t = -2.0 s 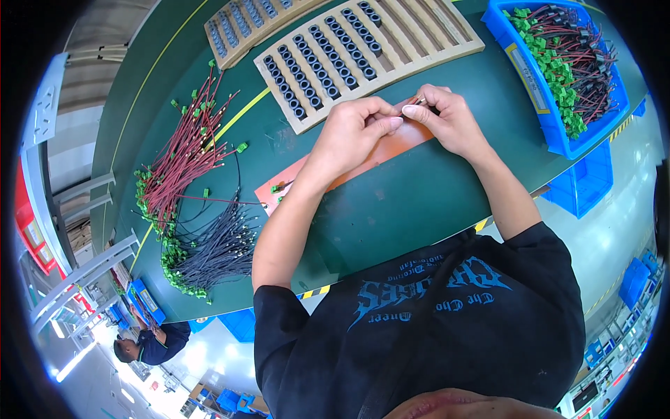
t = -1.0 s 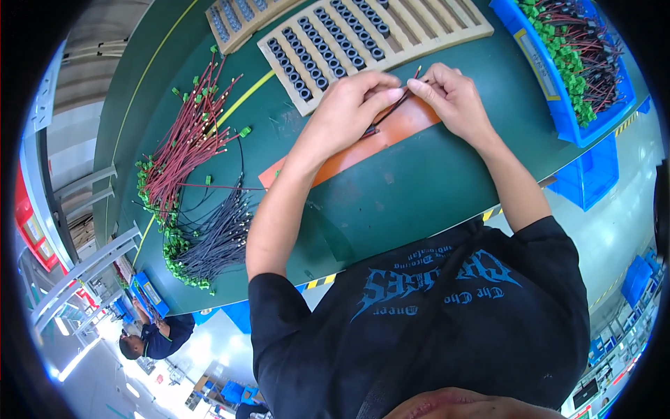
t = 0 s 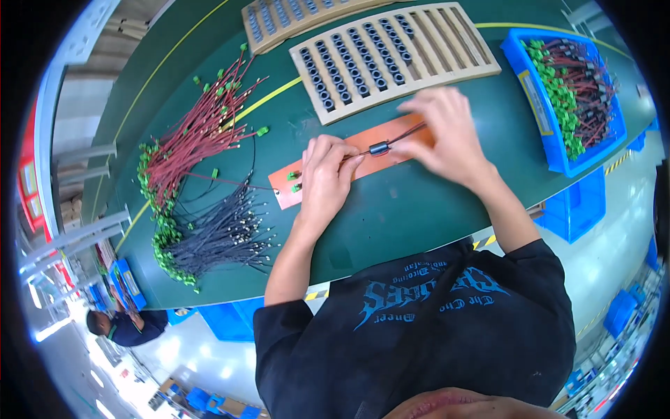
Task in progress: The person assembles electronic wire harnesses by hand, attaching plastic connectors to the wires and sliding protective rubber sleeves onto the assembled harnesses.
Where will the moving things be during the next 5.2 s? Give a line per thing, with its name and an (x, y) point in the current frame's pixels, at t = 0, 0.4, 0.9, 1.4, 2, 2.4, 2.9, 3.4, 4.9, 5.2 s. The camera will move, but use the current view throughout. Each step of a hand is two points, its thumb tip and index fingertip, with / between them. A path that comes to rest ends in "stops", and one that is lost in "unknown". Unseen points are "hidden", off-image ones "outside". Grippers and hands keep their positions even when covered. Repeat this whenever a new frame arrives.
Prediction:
red and black wire harness with sleeve: (378, 149) (365, 153) (377, 154) (378, 151) (374, 155) (375, 157) (373, 153) (349, 140) (448, 134) (445, 131)
left hand: (359, 161)/(353, 151) (360, 157)/(355, 152) (359, 163)/(357, 158) (379, 159)/(379, 140) (380, 161)/(378, 144) (380, 164)/(376, 147) (378, 162)/(377, 144) (352, 150)/(354, 132) (399, 226)/(406, 210) (400, 223)/(406, 211)
right hand: (400, 142)/(409, 108) (377, 150)/(380, 141) (389, 160)/(395, 146) (436, 102)/(441, 79) (430, 110)/(409, 108) (427, 110)/(409, 111) (430, 110)/(412, 113) (433, 108)/(408, 106) (463, 97)/(448, 112) (461, 93)/(446, 109)

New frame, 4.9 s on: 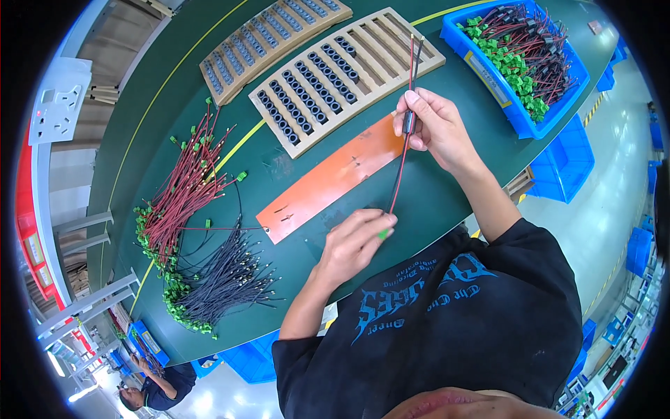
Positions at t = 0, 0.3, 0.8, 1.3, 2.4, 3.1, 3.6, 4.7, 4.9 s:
red and black wire harness with sleeve: (407, 131) (404, 129) (397, 138) (543, 45) hidden hidden hidden hidden hidden
red wire with green connector: (218, 228) (218, 228) (218, 228) (218, 228) (218, 228) (218, 228) (166, 246) (111, 237) (110, 223)
left hand: (386, 231)/(388, 214) (387, 228)/(389, 215) (399, 243)/(403, 230) (392, 238)/(394, 210) (398, 232)/(402, 217) (231, 224)/(228, 211) (154, 244)/(153, 235) (75, 243)/(79, 236) (70, 230)/(75, 230)
right hand: (411, 92)/(401, 111) (409, 88)/(399, 108) (397, 103)/(386, 122) (564, 24)/(548, 20) (383, 38)/(382, 31) (363, 30)/(365, 21) (378, 18)/(380, 16) stops

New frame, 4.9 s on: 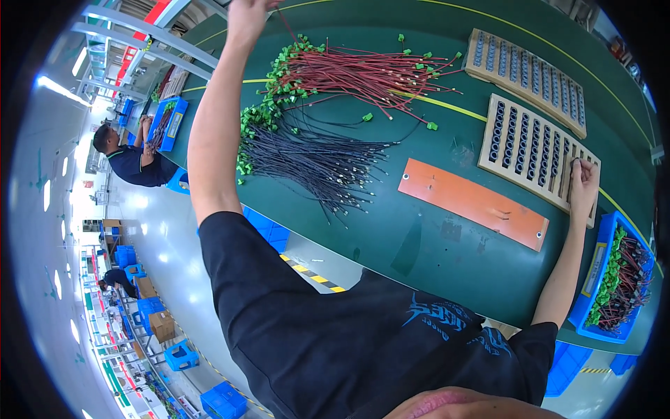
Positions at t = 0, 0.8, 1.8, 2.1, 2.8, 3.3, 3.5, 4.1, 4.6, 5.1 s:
red wire with green connector: (285, 23) (290, 15) (295, 122) (274, 123) (379, 198) (390, 203) (390, 201) (396, 212) (490, 214) (478, 207)
black wire with green connector: hidden hidden (286, 112) (271, 103) (407, 170) (421, 179) (420, 178) (427, 188) (494, 207) (462, 202)
black cylindrical sleeve: hidden hidden hidden hidden (507, 214) (497, 215) (506, 207) (476, 220) (540, 217) (504, 210)
left hand: outside outside (288, 88)/(283, 93) (252, 79)/(252, 84) (463, 195)/(465, 190) (472, 206)/(473, 201) (472, 204)/(473, 199) (468, 229)/(493, 179) (454, 200)/(459, 194) (436, 209)/(441, 193)
right hand: (575, 161)/(576, 161) (573, 159)/(575, 159) (567, 162)/(571, 161) (563, 165)/(567, 164) (503, 217)/(514, 191) (495, 219)/(504, 196) (513, 212)/(511, 193) (483, 222)/(480, 200) (550, 222)/(552, 202) (510, 211)/(506, 204)

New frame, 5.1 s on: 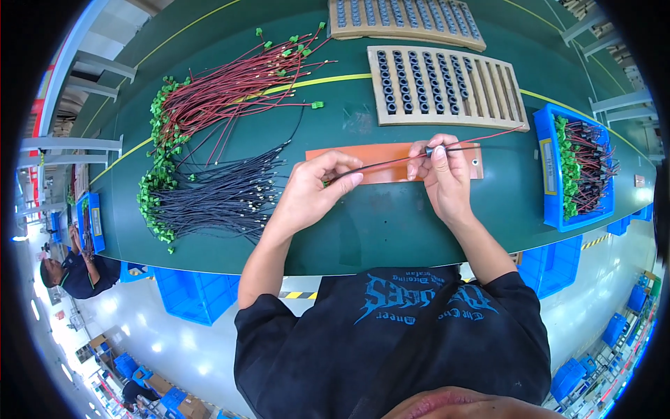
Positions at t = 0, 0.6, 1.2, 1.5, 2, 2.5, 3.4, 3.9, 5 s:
red wire with green connector: (403, 160) (399, 162) (414, 155) (417, 155) (420, 154) (419, 153) (418, 154) (401, 141) (408, 138)
black wire with green connector: (382, 163) (399, 160) (414, 154) (417, 153) (419, 154) (421, 155) (417, 155) (408, 144) (404, 158)
black cylindrical sleeve: (431, 152) (401, 160) (407, 155) (408, 155) (405, 156) (405, 155) (402, 156) (390, 155) (427, 150)
left hand: (358, 182)/(357, 163) (326, 184)/(328, 167) (324, 166)/(324, 156) (326, 166)/(328, 154) (325, 181)/(324, 171) (321, 179)/(323, 172) (324, 177)/(329, 167) (360, 179)/(382, 159) (382, 132)/(386, 123)
right hand: (438, 150)/(430, 144) (402, 159)/(394, 153) (409, 155)/(402, 149) (409, 155)/(402, 150) (406, 156)/(399, 151) (406, 154)/(399, 150) (400, 156)/(393, 152) (387, 156)/(380, 153) (417, 157)/(419, 144)

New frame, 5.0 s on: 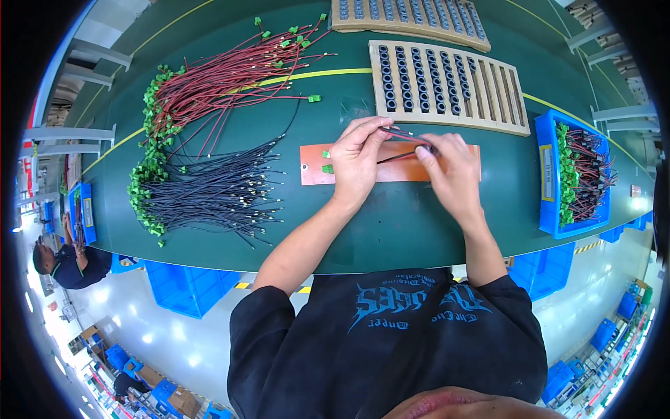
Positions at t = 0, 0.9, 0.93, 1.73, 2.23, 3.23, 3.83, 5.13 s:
red wire with green connector: (408, 136) (421, 148) (421, 148) (416, 140) (409, 140) (415, 155) (405, 167) (400, 171)
black wire with green connector: (403, 156) (424, 148) (424, 148) (420, 140) (413, 138) (411, 158) (405, 169) (400, 173)
black cylindrical sleeve: (427, 150) (417, 143) (417, 143) (416, 146) (412, 147) (402, 160) (402, 168) (398, 172)
left hand: (382, 129)/(387, 119) (404, 149)/(405, 143) (405, 150)/(406, 145) (410, 156)/(401, 154) (407, 157)/(399, 145) (398, 170)/(412, 150) (407, 173)/(409, 162) (410, 179)/(411, 163)
right hand: (417, 156)/(419, 143) (427, 143)/(422, 132) (427, 143)/(422, 132) (425, 147)/(423, 136) (433, 142)/(424, 139) (435, 150)/(437, 152) (432, 159)/(431, 152) (444, 159)/(435, 158)

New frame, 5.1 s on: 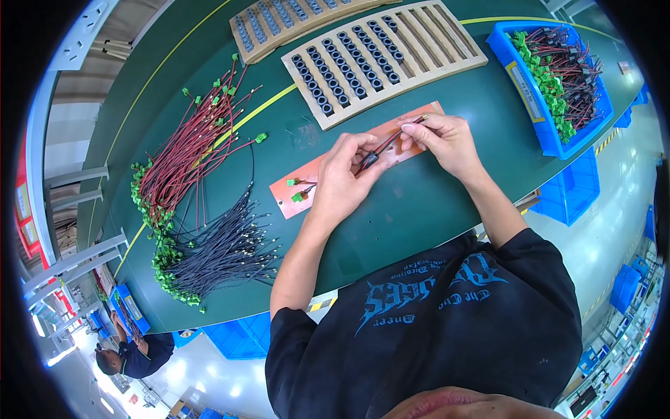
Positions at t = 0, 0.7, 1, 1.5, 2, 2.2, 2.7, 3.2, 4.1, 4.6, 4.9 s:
red wire with green connector: (371, 158) (370, 156) (375, 153) (376, 154) (377, 153) (383, 146) (367, 151) (377, 145) (378, 149) (408, 130) (374, 155)
black wire with green connector: (371, 160) (370, 158) (375, 155) (376, 156) (377, 155) (381, 149) (373, 146) (379, 146) (377, 151) (409, 132) (376, 157)
black cylindrical sleeve: (368, 160) (367, 158) (374, 155) (376, 155) (375, 155) (378, 151) (377, 148) (376, 146) (378, 149) (376, 153) (375, 155)
left hand: (384, 161)/(377, 146) (377, 162)/(375, 147) (364, 158)/(371, 140) (364, 160)/(373, 139) (366, 158)/(374, 146) (370, 152)/(377, 142) (305, 155)/(310, 146) (375, 154)/(375, 143) (380, 154)/(373, 134) (405, 138)/(397, 120) (412, 140)/(406, 140)
right hand: (408, 126)/(401, 129) (413, 124)/(427, 133) (413, 122)/(428, 131) (413, 123)/(428, 132) (413, 123)/(429, 132) (413, 122)/(429, 130) (420, 118)/(431, 123) stops

